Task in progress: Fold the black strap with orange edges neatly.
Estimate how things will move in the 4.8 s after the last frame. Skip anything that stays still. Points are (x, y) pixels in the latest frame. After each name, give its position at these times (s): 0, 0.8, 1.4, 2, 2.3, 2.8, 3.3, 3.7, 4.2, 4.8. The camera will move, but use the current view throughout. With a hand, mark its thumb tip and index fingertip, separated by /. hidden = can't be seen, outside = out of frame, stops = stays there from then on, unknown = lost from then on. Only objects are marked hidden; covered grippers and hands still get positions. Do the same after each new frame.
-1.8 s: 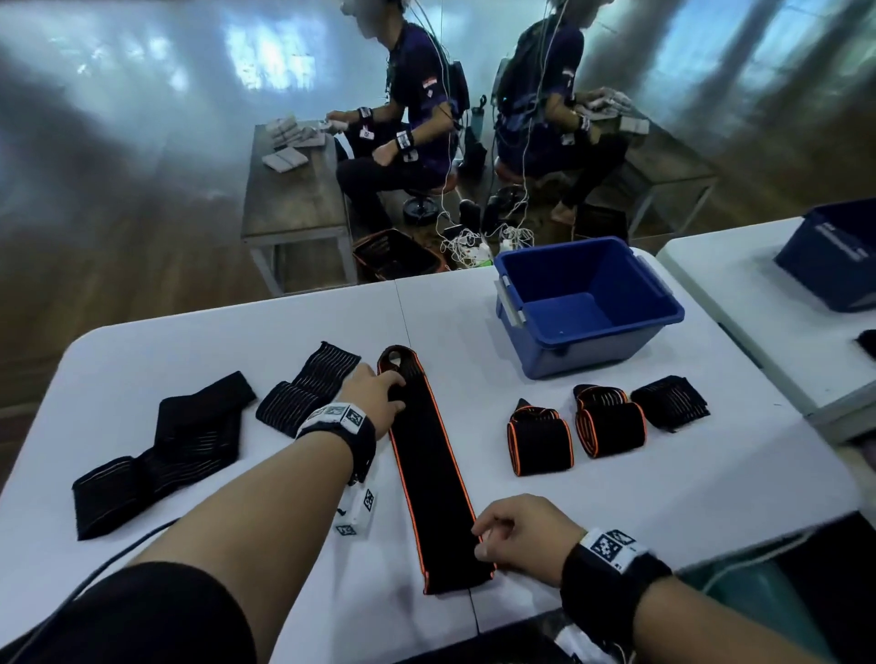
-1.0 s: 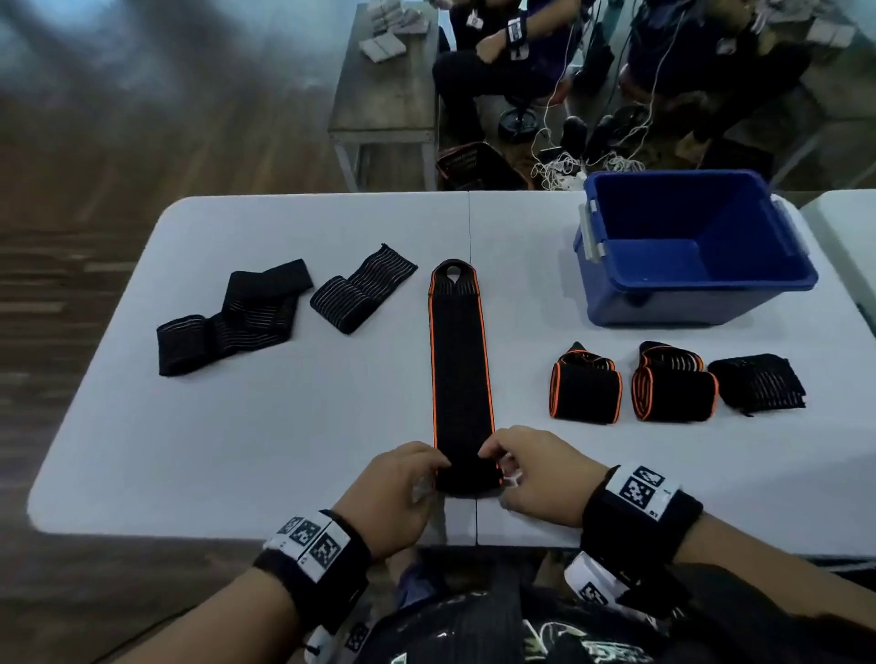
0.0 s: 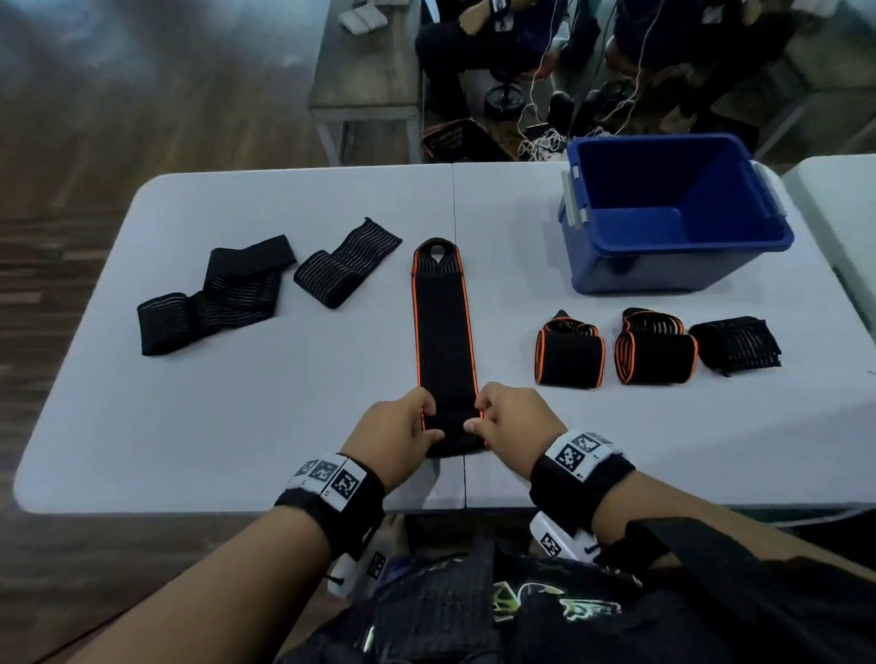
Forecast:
black strap with orange edges: (445, 349) (434, 364) (430, 360) (427, 359) (426, 353) (434, 363) (432, 366) (430, 364) (435, 352) (445, 364)
left hand: (438, 429)/(427, 416) (440, 493)/(428, 430) (425, 418)/(402, 447) (407, 420)/(418, 401) (418, 423)/(419, 395) (413, 390)/(398, 425) (418, 392)/(400, 424) (396, 400)/(412, 380) (416, 376)/(413, 382) (415, 357)/(402, 392)
right hand: (467, 419)/(478, 408) (455, 464)/(475, 438) (452, 404)/(486, 440) (459, 409)/(458, 403) (456, 423)/(457, 390) (450, 389)/(478, 417) (455, 390)/(474, 383) (480, 422)/(461, 375) (466, 375)/(468, 389) (471, 365)/(484, 402)

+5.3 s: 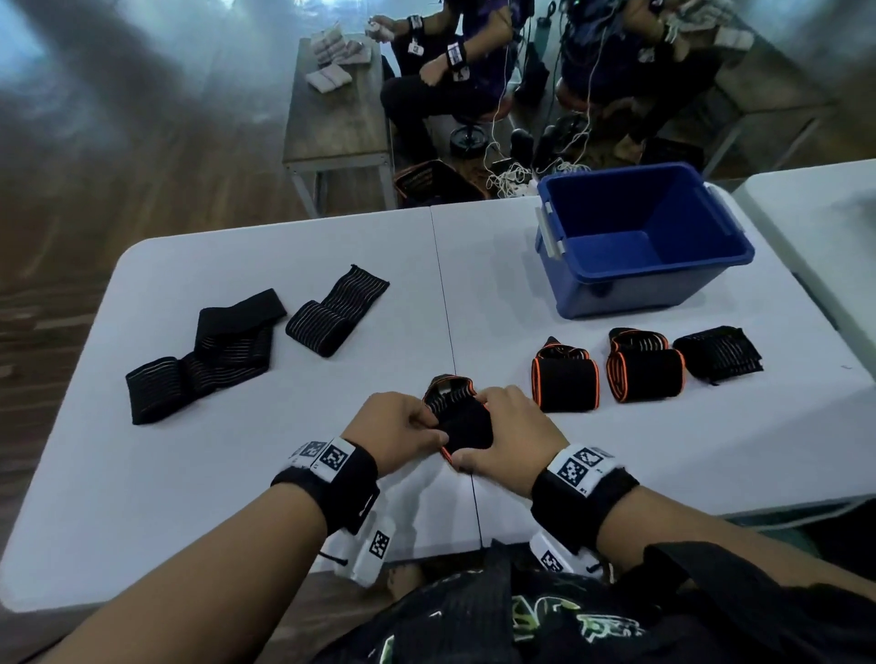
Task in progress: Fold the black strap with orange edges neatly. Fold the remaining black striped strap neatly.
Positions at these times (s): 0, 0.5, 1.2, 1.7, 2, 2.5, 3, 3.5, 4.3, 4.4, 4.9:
black strap with orange edges: (460, 418) (548, 459) (789, 434) (812, 430) (798, 418) (769, 394) hidden hidden hidden hidden hidden
long black striped strap: (235, 340) (235, 340) (235, 340) (235, 340) (235, 340) (235, 340) (249, 325) (283, 336) (227, 328) (226, 332) (232, 280)
black striped strap: (337, 311) (337, 311) (337, 311) (337, 311) (337, 311) (337, 311) (337, 311) (337, 311) (330, 315) (331, 319) (315, 300)
left hand: (443, 435)/(435, 431) (526, 389)/(523, 373) (558, 385)/(561, 352) (543, 368)/(532, 352) (509, 375)/(504, 379) (330, 439)/(330, 450) (258, 328)/(251, 319) (287, 323)/(266, 306) (113, 268)/(110, 256) (113, 273)/(114, 258) (158, 233)/(141, 201)
right hand: (453, 455)/(478, 397) (558, 513)/(568, 451) (764, 476)/(809, 440) (796, 430)/(838, 399) (731, 367)/(738, 358) (465, 379)/(472, 374) (379, 351)/(389, 351) (394, 374)/(402, 376) (339, 300)/(356, 287) (348, 308)/(358, 291) (332, 275)/(324, 262)

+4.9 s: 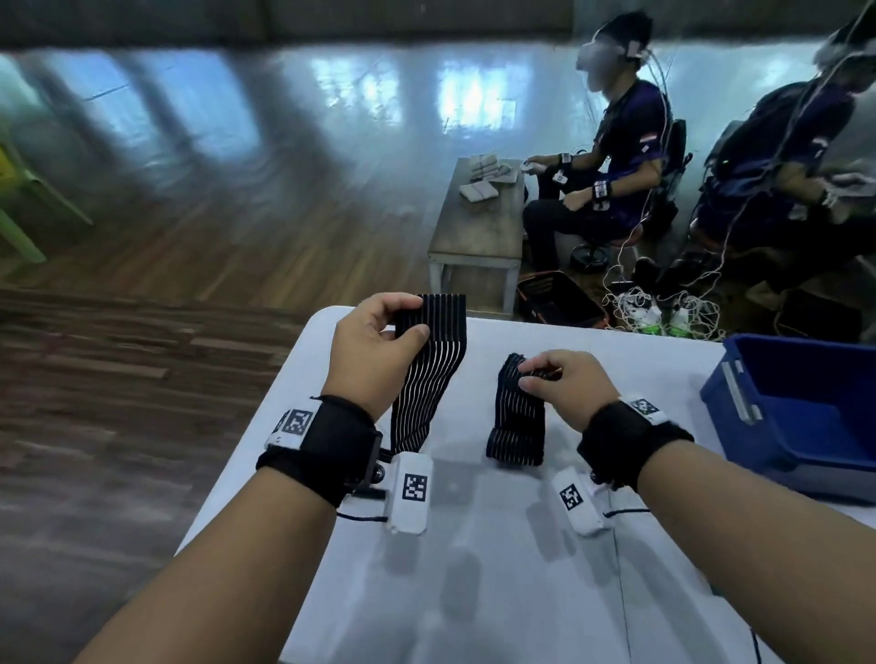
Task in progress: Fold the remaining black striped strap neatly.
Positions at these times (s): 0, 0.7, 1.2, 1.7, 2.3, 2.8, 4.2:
long black striped strap: (428, 367) (546, 350) (537, 295) (553, 336) (558, 305) (590, 308) (613, 372)
black striped strap: (517, 411) hidden hidden (522, 460) stops
left hand: (421, 331)/(420, 306) (540, 172)/(558, 167) (552, 168)/(566, 166) (563, 139)/(573, 135) (577, 133)/(595, 138) (588, 122)/(573, 84) (605, 267)/(628, 208)
right hand: (523, 385)/(522, 373) (592, 197)/(603, 176) (606, 175)/(632, 142) (608, 131)/(625, 157) (629, 118)/(631, 140) (660, 132)/(714, 100) (620, 517)/(618, 486)

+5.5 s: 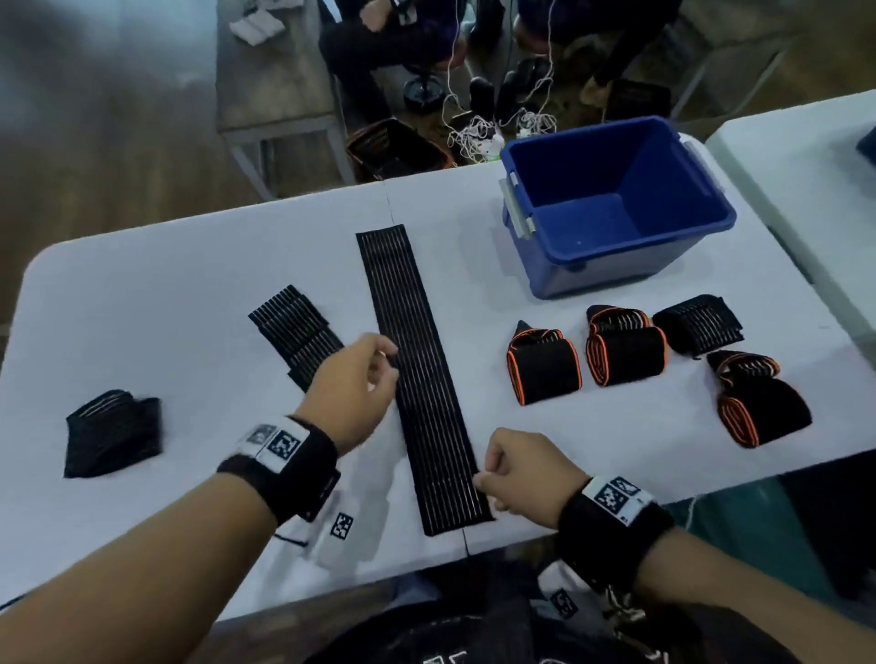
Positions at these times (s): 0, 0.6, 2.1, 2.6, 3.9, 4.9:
long black striped strap: (422, 379) (425, 394) (425, 412) (429, 418) (428, 417) (435, 425)
left hand: (390, 366)/(395, 355) (450, 569)/(436, 514) (420, 496)/(415, 515) (424, 502)/(418, 493) (420, 501)/(415, 521) (421, 497)/(417, 509)
right hand: (476, 475)/(492, 471) (485, 550)/(460, 483) (470, 500)/(504, 524) (476, 505)/(482, 474) (475, 477)/(516, 504) (473, 488)/(492, 501)

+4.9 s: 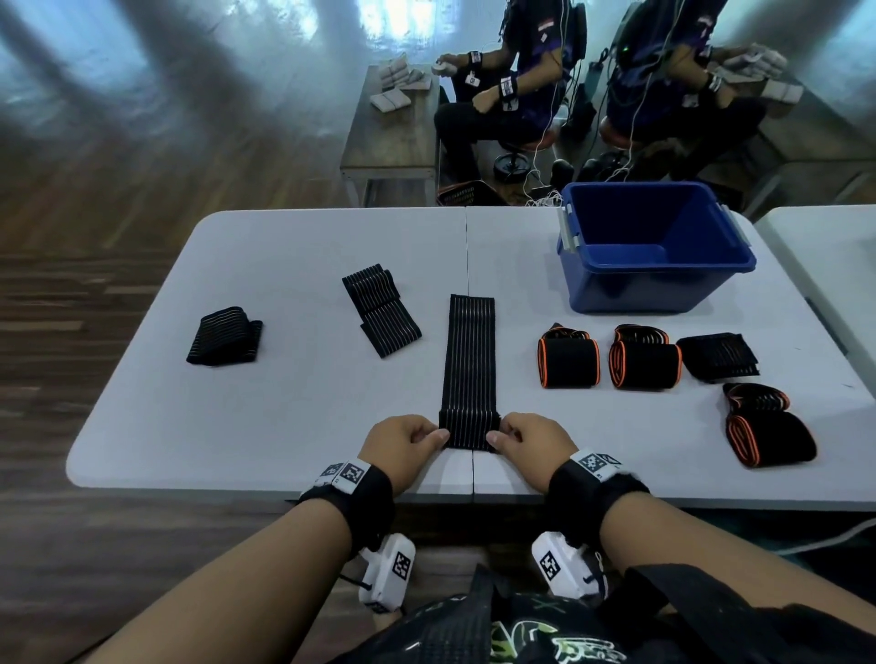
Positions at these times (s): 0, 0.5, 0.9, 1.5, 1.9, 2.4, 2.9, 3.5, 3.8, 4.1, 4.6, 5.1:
long black striped strap: (469, 374) (463, 382) (466, 384) (466, 377) (466, 398) (467, 409) (475, 414) (480, 420) (481, 421) (478, 419) (465, 416) (467, 418)
left hand: (445, 429)/(439, 441) (448, 429)/(431, 454) (450, 430)/(448, 415) (448, 433)/(446, 413) (450, 424)/(434, 452) (452, 437)/(442, 421) (431, 457)/(450, 424) (458, 433)/(446, 451) (465, 427)/(445, 436) (468, 426)/(462, 405) (460, 435)/(445, 423) (465, 444)/(455, 397)
right hand: (490, 432)/(503, 447) (491, 425)/(510, 447) (494, 432)/(494, 408) (487, 429)/(491, 414) (493, 422)/(512, 456) (493, 435)/(502, 430) (483, 455)/(496, 430) (497, 444)/(505, 428) (496, 428)/(508, 425) (490, 430)/(510, 394) (481, 432)/(494, 375) (492, 438)/(481, 370)

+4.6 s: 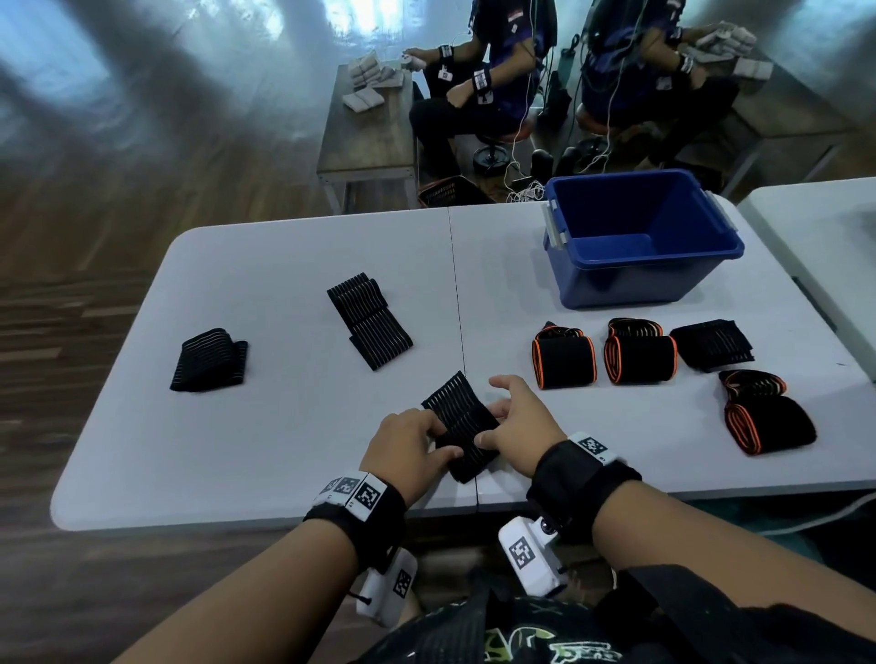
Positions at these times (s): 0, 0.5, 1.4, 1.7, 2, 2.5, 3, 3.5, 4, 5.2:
long black striped strap: (463, 426) (465, 428) (481, 432) (536, 437) (636, 430) (679, 426) (690, 430) hidden hidden hidden
bunched black striped strap: (209, 361) (209, 361) (209, 361) (209, 361) (209, 361) (209, 361) (209, 361) (209, 361) (226, 360) (242, 362)
left hand: (459, 446)/(443, 434) (465, 456)/(452, 407) (454, 421)/(449, 414) (507, 417)/(501, 428) (550, 378)/(557, 355) (553, 363)/(562, 339) (497, 366)/(485, 349) (281, 414)/(272, 401) (211, 359)/(189, 355) (239, 385)/(201, 356)
right hand: (480, 441)/(489, 381) (492, 447)/(476, 378) (495, 428)/(512, 410) (530, 442)/(556, 405) (630, 440)/(665, 413) (678, 428)/(706, 410) (637, 355)/(645, 354) (422, 354)/(433, 354) (356, 348)/(365, 349) (351, 319)/(361, 296)

